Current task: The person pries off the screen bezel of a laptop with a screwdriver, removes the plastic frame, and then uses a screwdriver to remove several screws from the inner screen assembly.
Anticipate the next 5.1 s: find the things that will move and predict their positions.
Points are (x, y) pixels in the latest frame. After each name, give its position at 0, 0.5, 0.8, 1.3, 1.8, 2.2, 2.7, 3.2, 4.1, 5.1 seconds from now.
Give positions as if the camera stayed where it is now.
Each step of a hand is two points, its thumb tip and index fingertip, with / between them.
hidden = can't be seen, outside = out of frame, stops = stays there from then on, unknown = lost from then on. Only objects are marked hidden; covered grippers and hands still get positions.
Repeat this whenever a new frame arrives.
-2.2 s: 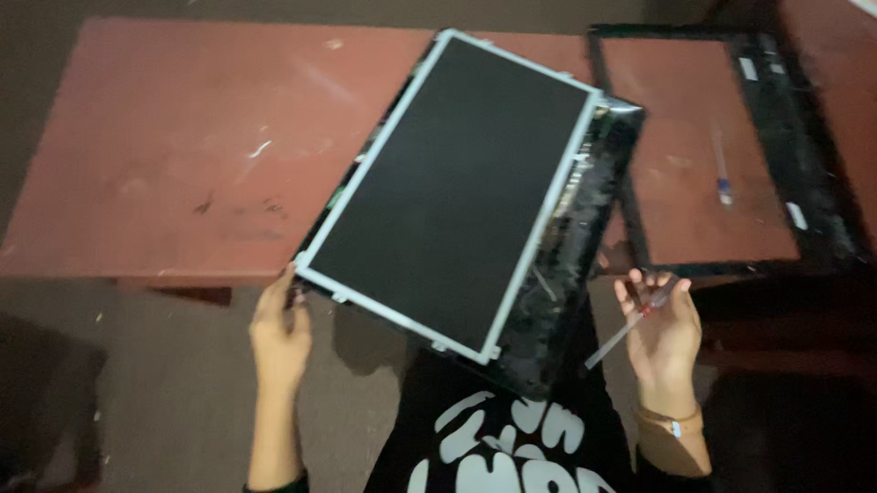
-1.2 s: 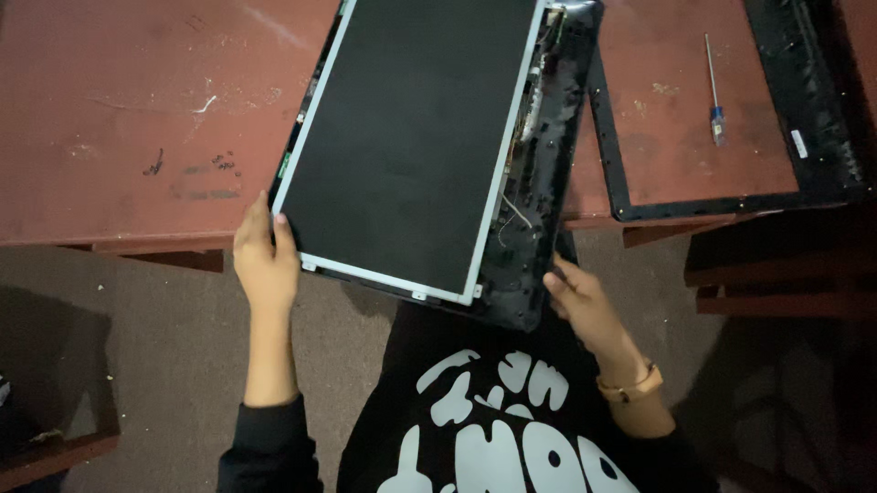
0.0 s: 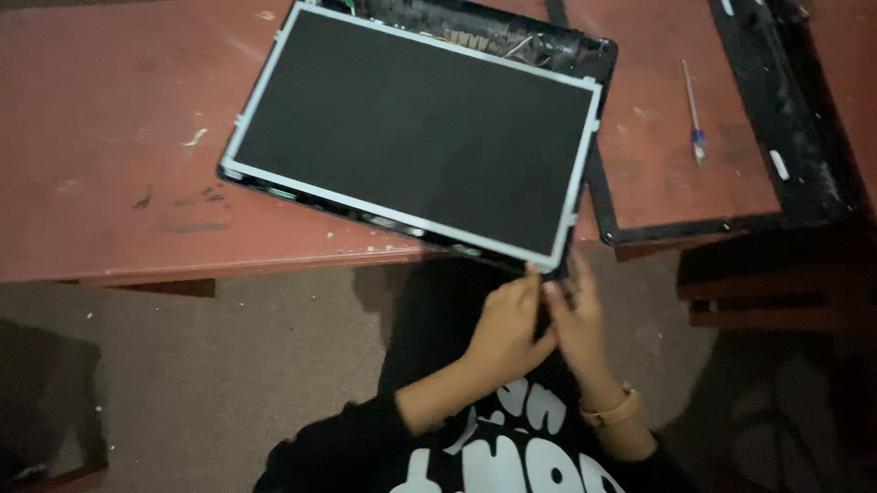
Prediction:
laptop screen assembly: (422, 123) (424, 123) (412, 118) (409, 129) (383, 157) (382, 156) (380, 159) (322, 163) (334, 162) (329, 160)
red and clear handled screwdriver: hidden (587, 276) (583, 273) (601, 262) (448, 304) (413, 304) (379, 303) (320, 311) (346, 310) (359, 309)
left hand: (553, 330)/(535, 266) (293, 203)/(296, 177) (235, 182)/(224, 161) (256, 224)/(257, 221) (333, 312)/(301, 280) (357, 315)/(316, 283) (355, 315)/(314, 284) (311, 311)/(305, 270) (378, 309)/(361, 313) (376, 336)/(381, 292)
right hand: (550, 278)/(577, 247) (591, 223)/(598, 209) (607, 220)/(600, 209) (620, 220)/(627, 200) (487, 310)/(486, 274) (439, 306)/(435, 287) (393, 330)/(390, 297) (338, 323)/(327, 347) (359, 368)/(346, 325) (358, 334)/(359, 289)

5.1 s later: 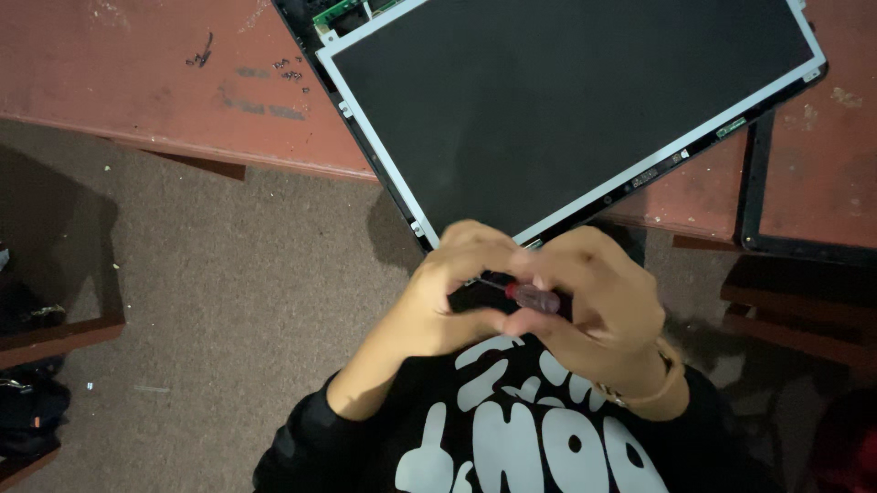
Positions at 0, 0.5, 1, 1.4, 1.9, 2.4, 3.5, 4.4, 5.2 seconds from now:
red and clear handled screwdriver: (515, 292) (510, 281) (512, 289) (514, 295) (522, 294) (590, 303) (615, 269) (526, 228) (477, 211)
left hand: (517, 323)/(531, 268) (497, 316)/(520, 275) (498, 295)/(513, 254) (517, 310)/(504, 274) (477, 274)/(470, 286) (486, 279)/(500, 255) (482, 287)/(511, 266) (182, 50)/(174, 55) (169, 51)/(161, 35)
right hand: (511, 324)/(520, 265) (538, 284)/(516, 301) (543, 315)/(506, 304) (506, 316)/(516, 285) (558, 315)/(526, 315) (630, 342)/(639, 326) (680, 267)/(673, 260) (581, 218)/(588, 191) (530, 202)/(517, 199)

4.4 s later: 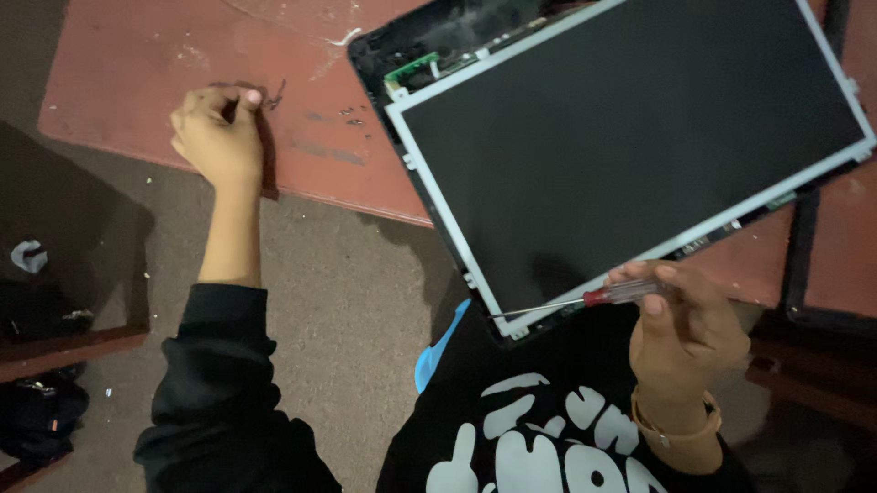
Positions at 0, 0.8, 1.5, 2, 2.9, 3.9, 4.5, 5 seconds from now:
red and clear handled screwdriver: (592, 299) (552, 286) (556, 282) (537, 287) (491, 299) hidden (500, 277) (497, 292)
left hand: (256, 94)/(249, 98) (252, 100)/(246, 84) (250, 105)/(246, 90) (232, 102)/(230, 82) (500, 282)/(509, 297) (485, 301)/(491, 300) (503, 292)/(492, 284) (513, 303)/(496, 269)
right hand: (650, 295)/(659, 271) (609, 284)/(597, 281) (617, 289)/(603, 273) (510, 358)/(477, 322) (485, 331)/(488, 311) (518, 286)/(466, 310) (475, 330)/(476, 294) (500, 292)/(490, 276)

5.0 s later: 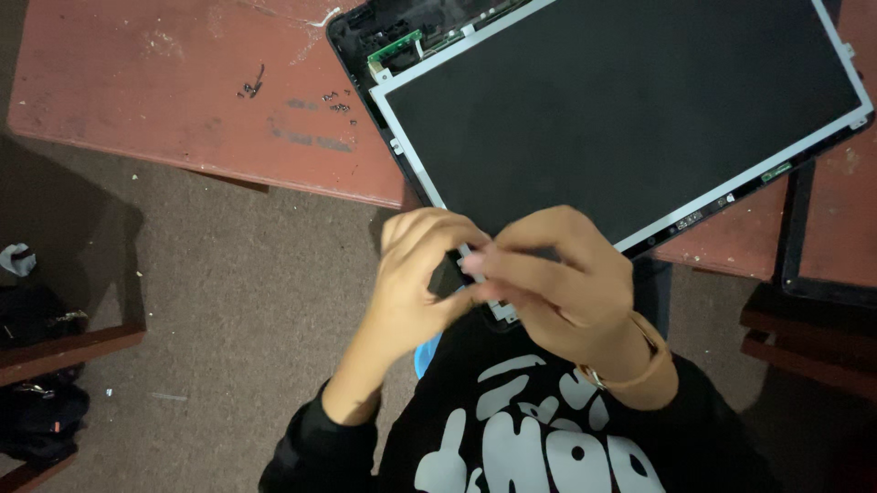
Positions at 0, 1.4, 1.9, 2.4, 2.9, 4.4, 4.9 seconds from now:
red and clear handled screwdriver: (481, 274) (494, 268) (492, 274) (553, 262) (544, 242) (524, 217) (499, 77)
left hand: (501, 285)/(483, 251) (457, 262)/(457, 266) (456, 261)/(460, 254) (457, 252)/(467, 243) (458, 250)/(463, 243) (321, 131)/(271, 98) (233, 93)/(229, 86)
right hand: (484, 274)/(472, 258) (523, 266)/(512, 275) (539, 282)/(507, 289) (612, 264)/(596, 268) (594, 241)/(582, 238) (570, 208)/(583, 167) (571, 13)/(559, 5)

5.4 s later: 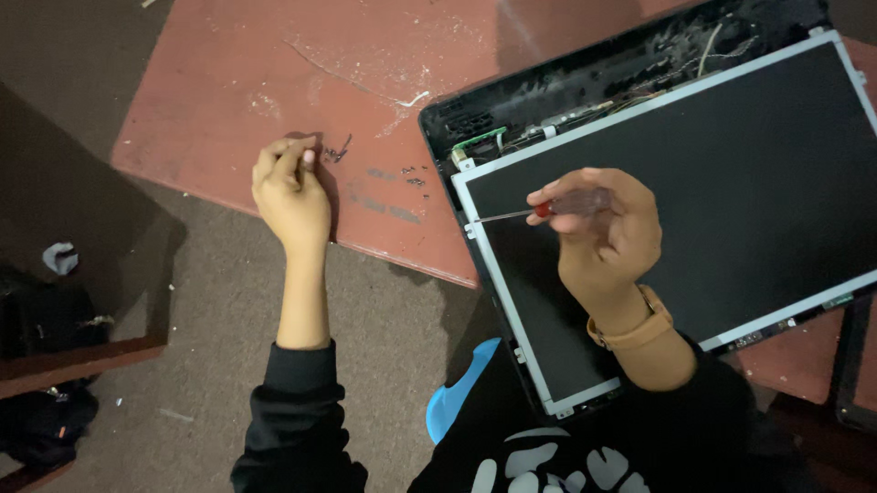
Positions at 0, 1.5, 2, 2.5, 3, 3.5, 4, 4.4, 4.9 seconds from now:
red and clear handled screwdriver: (543, 210) (537, 215) (513, 215) (484, 214) (498, 209) (493, 209) (489, 210) (511, 208) (497, 219)
left hand: (307, 153)/(313, 143) (313, 152)/(319, 144) (312, 152)/(319, 138) (314, 151)/(320, 137) (305, 152)/(291, 131) (426, 173)/(473, 80) (481, 219)/(470, 208) (480, 210)/(491, 194) (487, 217)/(485, 212)
right hand: (555, 212)/(589, 167) (543, 214)/(571, 167) (464, 209)/(494, 199) (481, 230)/(482, 222) (521, 193)/(492, 174) (510, 220)/(451, 177) (515, 208)/(474, 177) (515, 203)/(483, 179) (516, 219)/(460, 191)

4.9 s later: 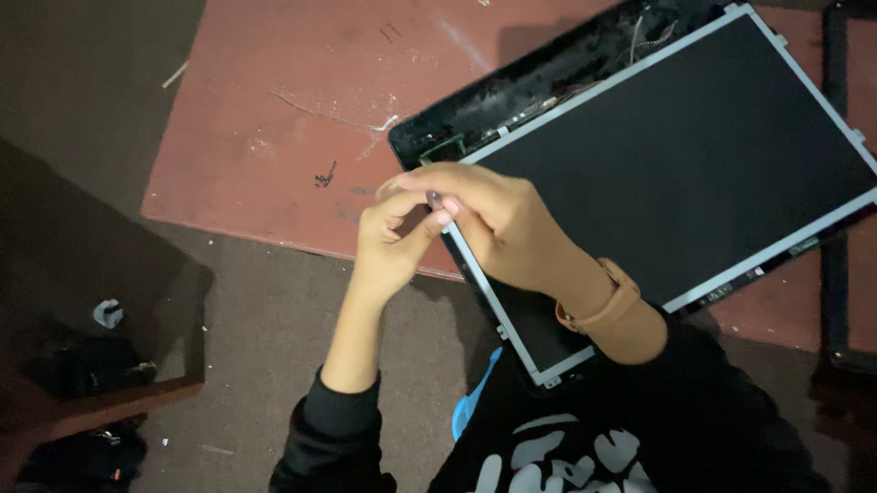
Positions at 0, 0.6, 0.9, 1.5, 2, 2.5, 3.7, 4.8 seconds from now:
red and clear handled screwdriver: (434, 200) (438, 210) (443, 209) (451, 208) (524, 165) (535, 151) (525, 159) (519, 152)
left hand: (448, 210)/(446, 206) (451, 216)/(442, 214) (448, 219)/(440, 194) (443, 226)/(443, 224) (443, 221)/(438, 215) (447, 216)/(435, 230) (442, 229)/(432, 221) (308, 177)/(305, 172)
right hand: (446, 196)/(402, 183) (427, 211)/(419, 195) (432, 228)/(401, 208) (464, 197)/(426, 185) (579, 146)/(563, 123) (570, 137)/(572, 111) (560, 138)/(557, 118) (554, 134)/(560, 108)

